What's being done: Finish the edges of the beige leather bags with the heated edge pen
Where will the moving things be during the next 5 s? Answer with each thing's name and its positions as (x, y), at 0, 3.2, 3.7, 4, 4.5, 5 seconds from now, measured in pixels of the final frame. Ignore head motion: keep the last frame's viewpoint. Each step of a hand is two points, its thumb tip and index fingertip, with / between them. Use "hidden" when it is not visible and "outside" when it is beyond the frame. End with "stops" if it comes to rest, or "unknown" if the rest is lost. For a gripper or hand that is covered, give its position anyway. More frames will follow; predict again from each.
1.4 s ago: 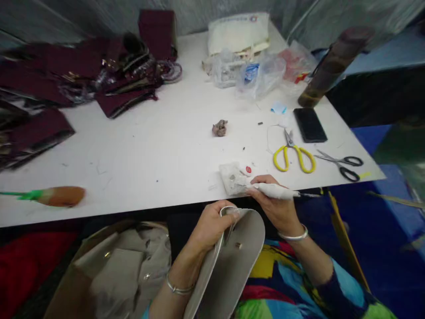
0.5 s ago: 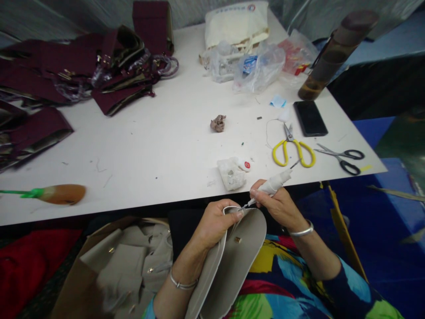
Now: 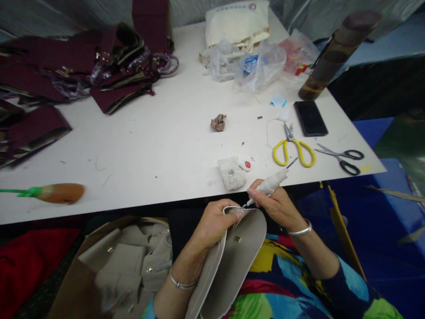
beige leather bag: (228, 261) hidden hidden hidden outside (216, 307)
white wrapped edge pen: (270, 184) hidden hidden hidden (279, 271) (270, 262)

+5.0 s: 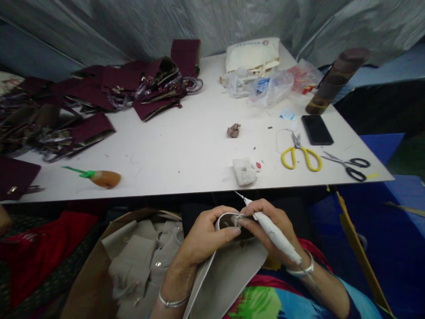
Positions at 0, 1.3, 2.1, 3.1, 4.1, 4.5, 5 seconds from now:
beige leather bag: (227, 268) (228, 234) (227, 237) (231, 243) (236, 261) (236, 259) (183, 245)
white wrapped edge pen: (274, 233) (283, 173) (278, 175) (257, 177) (304, 205) (303, 209) (290, 226)
left hand: (221, 230)/(221, 218) (214, 198)/(210, 201) (217, 198)/(213, 203) (222, 202)/(216, 204) (225, 211)/(217, 212) (226, 212)/(219, 215) (127, 204)/(118, 203)
right hand: (222, 218)/(225, 217) (243, 171)/(243, 173) (241, 179)/(238, 185) (224, 185)/(227, 192) (253, 194)/(249, 202) (255, 197)/(247, 194) (238, 210)/(241, 202)

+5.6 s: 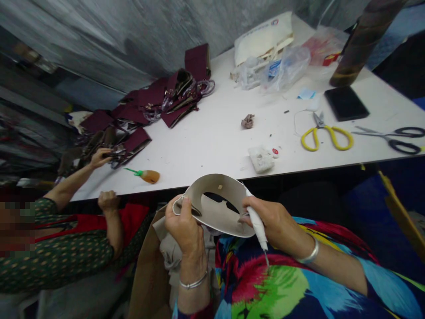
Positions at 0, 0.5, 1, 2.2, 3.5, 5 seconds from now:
beige leather bag: (216, 206) (216, 210) (216, 209) (218, 220) (219, 222) (214, 225)
white wrapped edge pen: (256, 224) (249, 223) (252, 217) (259, 225) (259, 227) (247, 221)
left hand: (168, 196)/(163, 196) (173, 210)/(167, 208) (168, 213)/(165, 212) (166, 230)/(166, 227) (170, 231)/(168, 230) (174, 240)/(171, 239)
right hand: (223, 218)/(224, 211) (225, 217)/(217, 211) (226, 216)/(220, 209) (232, 219)/(226, 213) (234, 220)/(225, 214) (222, 219)/(213, 213)

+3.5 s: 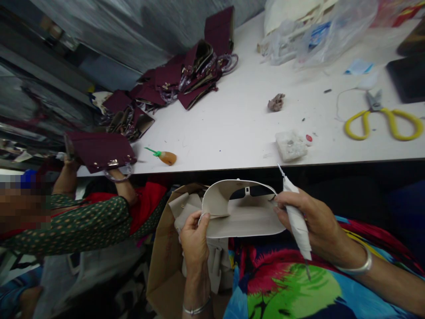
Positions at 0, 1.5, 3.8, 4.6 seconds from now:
beige leather bag: (241, 209) (237, 212) (224, 215) (277, 203)
white wrapped edge pen: (297, 220) (283, 211) (397, 153) (356, 144)
left hand: (188, 213)/(184, 211) (192, 222)/(188, 220) (221, 156)/(215, 162) (273, 169)/(270, 172)
right hand: (262, 209)/(254, 202) (250, 207)/(241, 200) (316, 145)/(302, 149) (289, 144)/(290, 146)

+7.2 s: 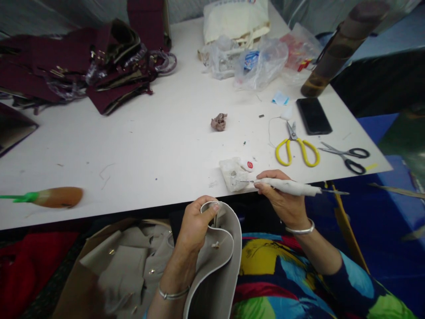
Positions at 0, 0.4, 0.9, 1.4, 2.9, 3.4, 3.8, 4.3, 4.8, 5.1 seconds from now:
beige leather bag: (216, 264) (216, 265) (217, 269) (220, 273) (224, 299) (227, 307) (225, 314) outside outside outside
white wrapped edge pen: (292, 188) (278, 191) (275, 190) (266, 193) (273, 243) (257, 240) (250, 244) (243, 244) (242, 253) (256, 268)
left hand: (201, 204)/(198, 207) (203, 207)/(199, 207) (205, 209)/(201, 208) (211, 213)/(206, 212) (207, 222)/(205, 221) (207, 226)/(207, 223) (210, 231)/(205, 220) (208, 235)/(203, 224) (193, 242)/(191, 230) (136, 286)/(136, 275)
right hand: (235, 182)/(238, 180) (227, 186)/(230, 183) (224, 193)/(227, 196) (216, 200)/(219, 201) (222, 225)/(221, 216) (212, 233)/(215, 220) (212, 232)/(210, 226) (209, 235)/(206, 233) (207, 241)/(203, 237) (215, 253)/(213, 245)

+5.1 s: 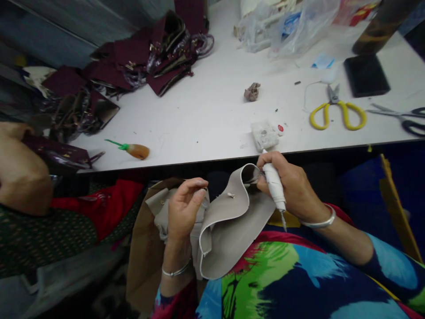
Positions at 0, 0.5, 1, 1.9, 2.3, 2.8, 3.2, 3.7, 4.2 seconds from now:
beige leather bag: (234, 223) (225, 221) (223, 216) (222, 216) (223, 213) (227, 211) (238, 201) (235, 198) (234, 202)
white wrapped edge pen: (274, 184) (268, 193) (269, 195) (268, 197) (270, 197) (288, 194) (299, 198) (290, 196) (296, 199)
left hand: (184, 189)/(183, 185) (171, 268)/(156, 255) (174, 243)/(171, 238) (167, 236)/(171, 248) (165, 235)/(171, 246) (169, 231)/(173, 240) (173, 212)/(178, 220) (173, 209)/(177, 222) (176, 209)/(178, 219)
right hand: (240, 178)/(239, 169) (235, 187)/(235, 178) (234, 189)/(235, 181) (232, 192)/(234, 183) (234, 191)/(236, 183) (245, 185)/(245, 179) (254, 188)/(256, 179) (251, 188)/(254, 179) (253, 186)/(253, 179)

